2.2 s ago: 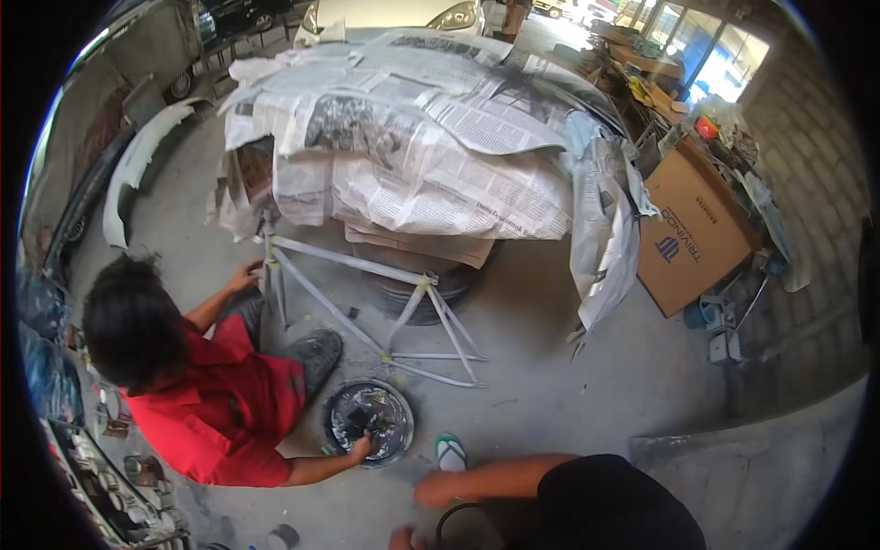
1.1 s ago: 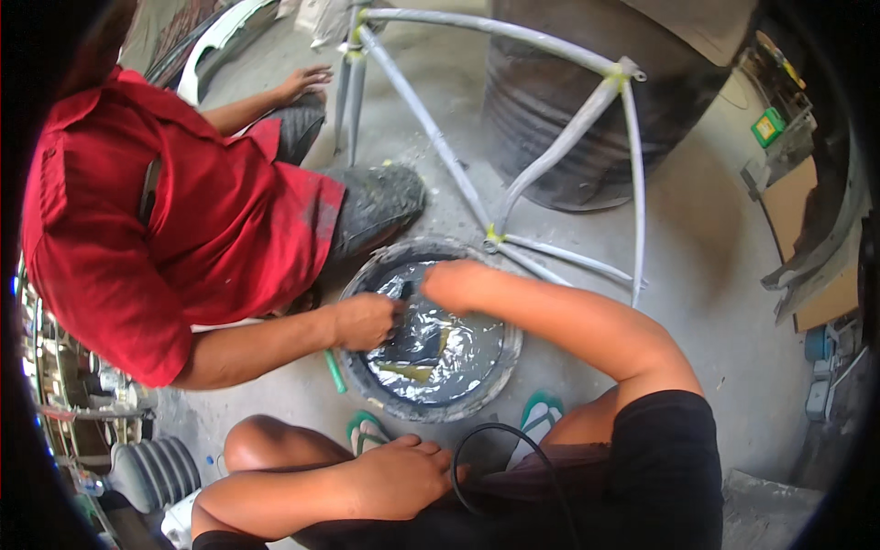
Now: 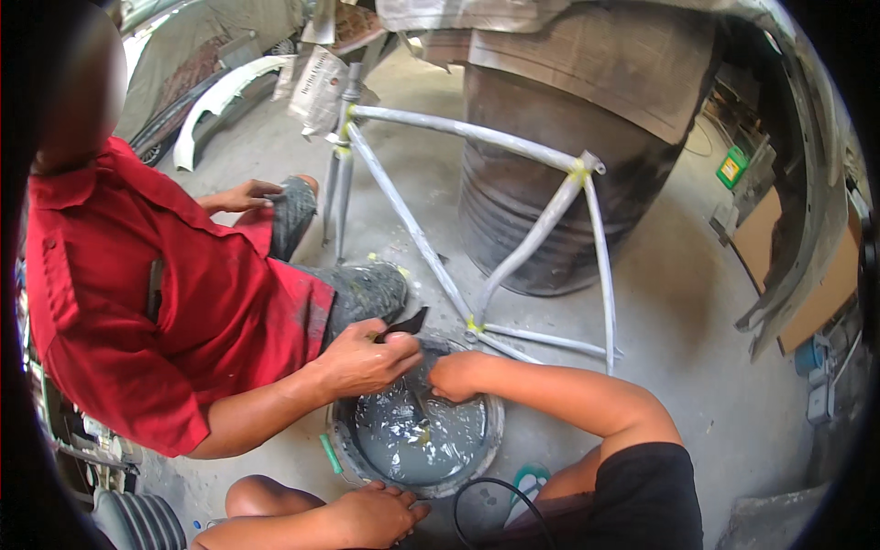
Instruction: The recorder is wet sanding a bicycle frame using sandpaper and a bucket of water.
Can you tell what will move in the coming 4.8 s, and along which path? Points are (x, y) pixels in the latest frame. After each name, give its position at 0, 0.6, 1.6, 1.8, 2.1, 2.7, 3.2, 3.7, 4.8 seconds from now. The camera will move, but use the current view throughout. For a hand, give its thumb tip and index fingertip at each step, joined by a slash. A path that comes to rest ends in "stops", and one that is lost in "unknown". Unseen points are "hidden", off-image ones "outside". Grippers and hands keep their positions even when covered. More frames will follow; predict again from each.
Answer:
left hand: (406, 532)/(421, 506) (410, 538)/(411, 523) (400, 541)/(412, 528) (404, 537)/(409, 524) (403, 530)/(414, 518) (410, 528)/(400, 520) (403, 532)/(408, 514) (400, 539)/(411, 522) (391, 534)/(382, 518)
right hand: (442, 395)/(442, 388) (480, 420)/(476, 414) (453, 383)/(442, 377) (418, 380)/(410, 372) (401, 406)/(390, 398) (438, 413)/(419, 391) (432, 367)/(422, 359) (414, 399)/(401, 385) (394, 430)/(396, 426)

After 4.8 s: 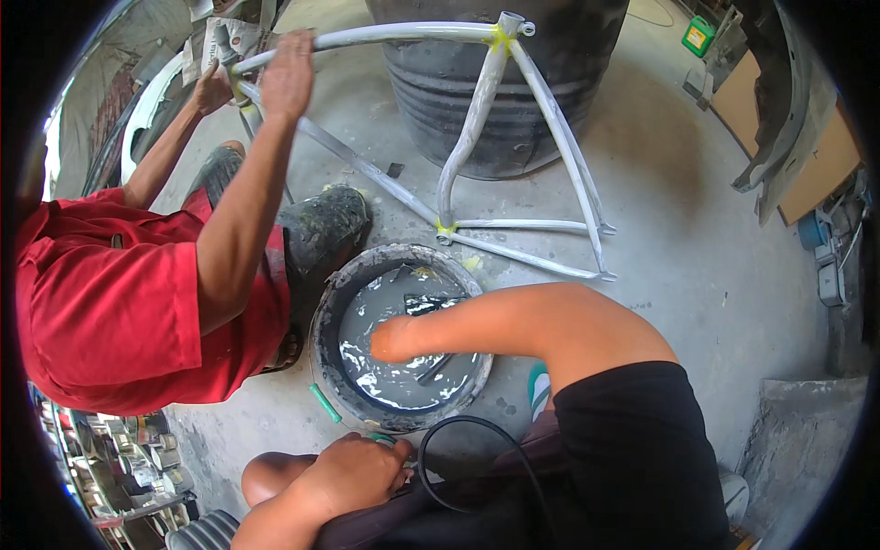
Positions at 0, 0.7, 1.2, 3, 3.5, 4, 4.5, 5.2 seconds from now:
dark brown rectangular sanding pad: hidden hidden hidden hidden hidden hidden (400, 320) (402, 290)
olive-backed sandpaper sheet: hidden hidden hidden hidden hidden hidden (383, 342) (366, 332)
left hand: (404, 476)/(392, 459) (414, 474)/(405, 455) (414, 473)/(403, 454) (415, 475)/(402, 460) (405, 479)/(406, 461) (410, 475)/(404, 452) (403, 482)/(402, 464) (408, 477)/(411, 459)
right hand: (392, 358)/(394, 353) (432, 220)/(426, 198) (487, 92)/(490, 41) (539, 87)/(528, 52) (429, 332)/(426, 327) (430, 369)/(421, 364) (406, 339)/(392, 321) (390, 296)/(384, 287)

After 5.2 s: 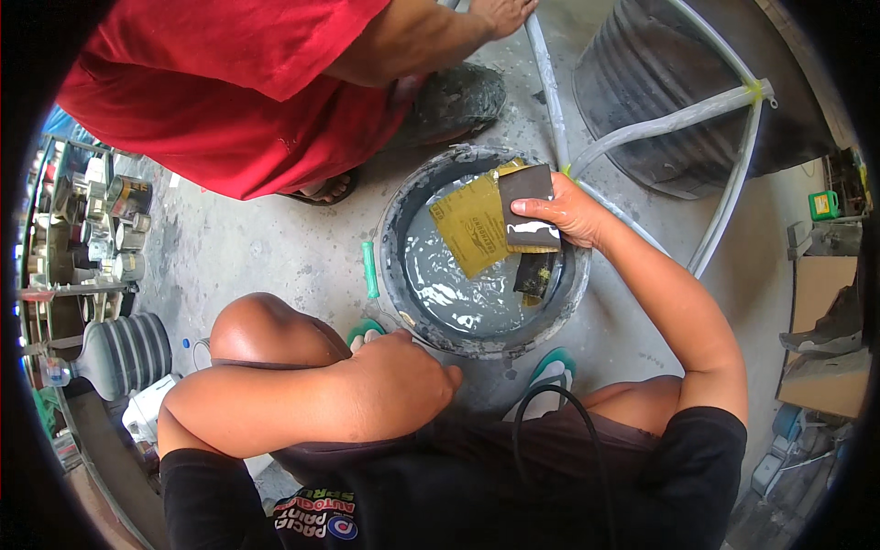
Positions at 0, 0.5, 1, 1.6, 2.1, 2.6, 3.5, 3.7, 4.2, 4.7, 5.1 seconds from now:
dark brown rectangular sanding pad: (529, 209) (493, 209) (493, 209) (493, 209) hidden hidden hidden hidden hidden (513, 235) (534, 265)
olive-backed sandpaper sheet: (472, 224) (449, 236) (449, 236) (449, 236) (449, 236) (449, 236) (449, 236) (449, 236) hidden hidden hidden
bunch of yellow and black sandpaper pieces: hidden hidden hidden (482, 277) (516, 226) (515, 219) (495, 247) (488, 243) (495, 229) hidden hidden
left hand: (420, 398)/(430, 379) (411, 398)/(425, 378) (410, 396)/(414, 373) (405, 400)/(412, 382) (416, 401)/(423, 386) (416, 399)/(421, 385) (413, 393)/(419, 376) stops
right hand: (513, 206)/(503, 193) (480, 251)/(482, 231) (471, 300)/(467, 288) (493, 286)/(456, 265) (527, 211)/(508, 179) (527, 181)/(515, 185) (553, 296)/(530, 256) (543, 290)/(526, 269) (503, 264)/(503, 260) (520, 233)/(507, 218) (513, 258)/(518, 238)

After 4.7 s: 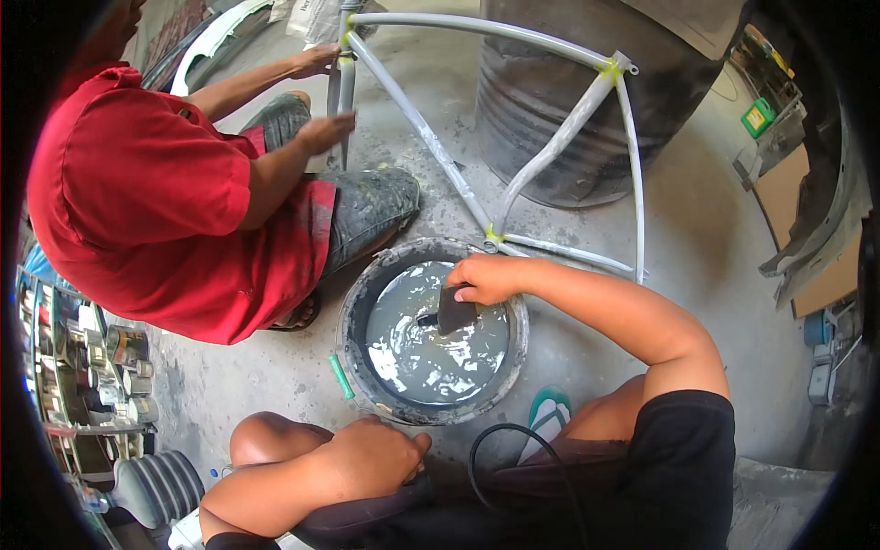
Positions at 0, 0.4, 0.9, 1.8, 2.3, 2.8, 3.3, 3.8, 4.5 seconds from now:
dark brown rectangular sanding pad: (455, 311) (486, 327) hidden hidden hidden hidden hidden hidden hidden
left hand: (414, 472)/(407, 450) (413, 472)/(405, 451) (417, 468)/(411, 447) (421, 468)/(431, 437) (421, 467)/(429, 437) (430, 458)/(436, 430) (440, 455)/(432, 442) (482, 494)/(489, 474) (397, 482)/(408, 450)
right hand: (462, 306)/(448, 297) (467, 329)/(468, 309) (455, 337)/(449, 334) (444, 349)/(443, 347) (447, 343)/(443, 341) (453, 346)/(456, 342) (458, 307)/(451, 305) (474, 334)/(475, 332) (604, 123)/(612, 115)

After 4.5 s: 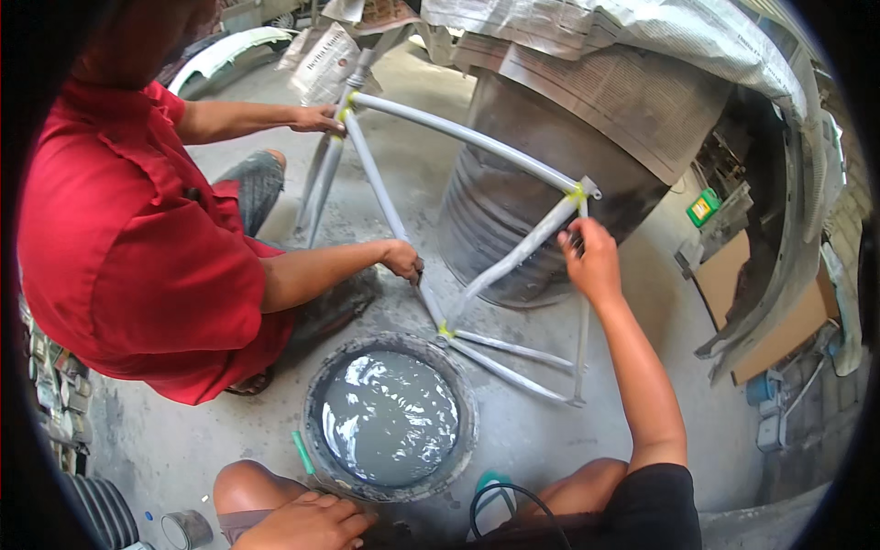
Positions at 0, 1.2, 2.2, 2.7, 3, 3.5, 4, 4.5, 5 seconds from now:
small folded black sandpaper: (575, 242) (597, 205) (591, 209) (613, 229) (601, 222) (600, 217) hidden hidden hidden
left hand: (366, 549)/(374, 522) (377, 536)/(376, 508) (377, 511)/(383, 487) (400, 505)/(414, 482) (441, 471)/(453, 450) (515, 190)/(532, 154) (511, 193)/(538, 161) (510, 192)/(542, 162) (519, 202)/(547, 166)
right hand: (563, 240)/(571, 233) (581, 193)/(593, 193) (572, 200)/(586, 202) (607, 219)/(613, 212) (594, 215)/(608, 211) (595, 216)/(599, 211) (559, 211)/(566, 201) (560, 208)/(563, 199) (573, 219)/(578, 203)

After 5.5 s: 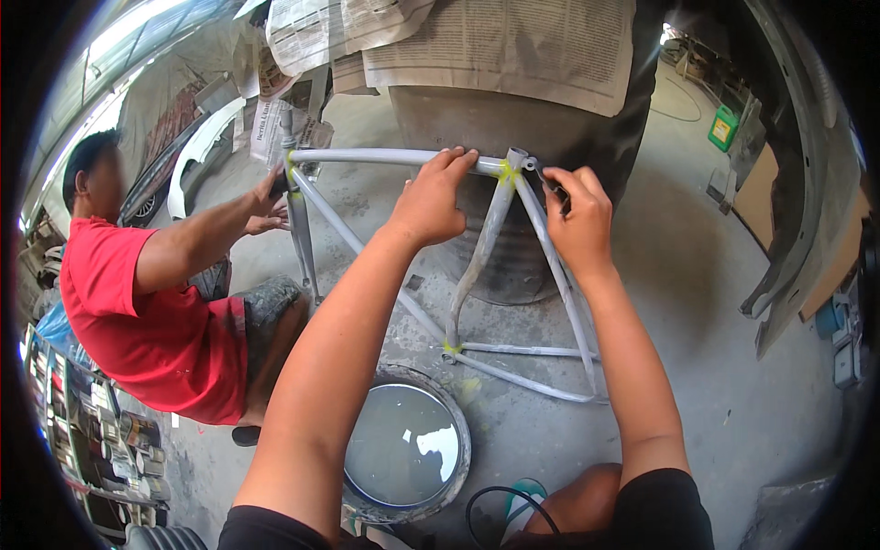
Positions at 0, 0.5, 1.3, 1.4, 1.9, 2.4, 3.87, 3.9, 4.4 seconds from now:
small folded black sandpaper: (558, 195) (508, 166) (524, 192) (523, 187) (514, 178) (513, 186) (519, 178) (519, 186) (524, 189)
left hand: (448, 209)/(468, 153) (351, 453)/(358, 424) (348, 488)/(347, 479) (351, 489)/(350, 480) (346, 495)/(343, 484) (348, 509)/(347, 496) (356, 516)/(348, 503) (356, 517)/(348, 503) (355, 528)/(350, 513)
right hand: (547, 205)/(545, 183) (525, 193)/(515, 171) (529, 199)/(524, 178) (531, 198)/(524, 177) (525, 191)/(519, 171) (516, 196)/(513, 182) (537, 195)/(522, 171) stops

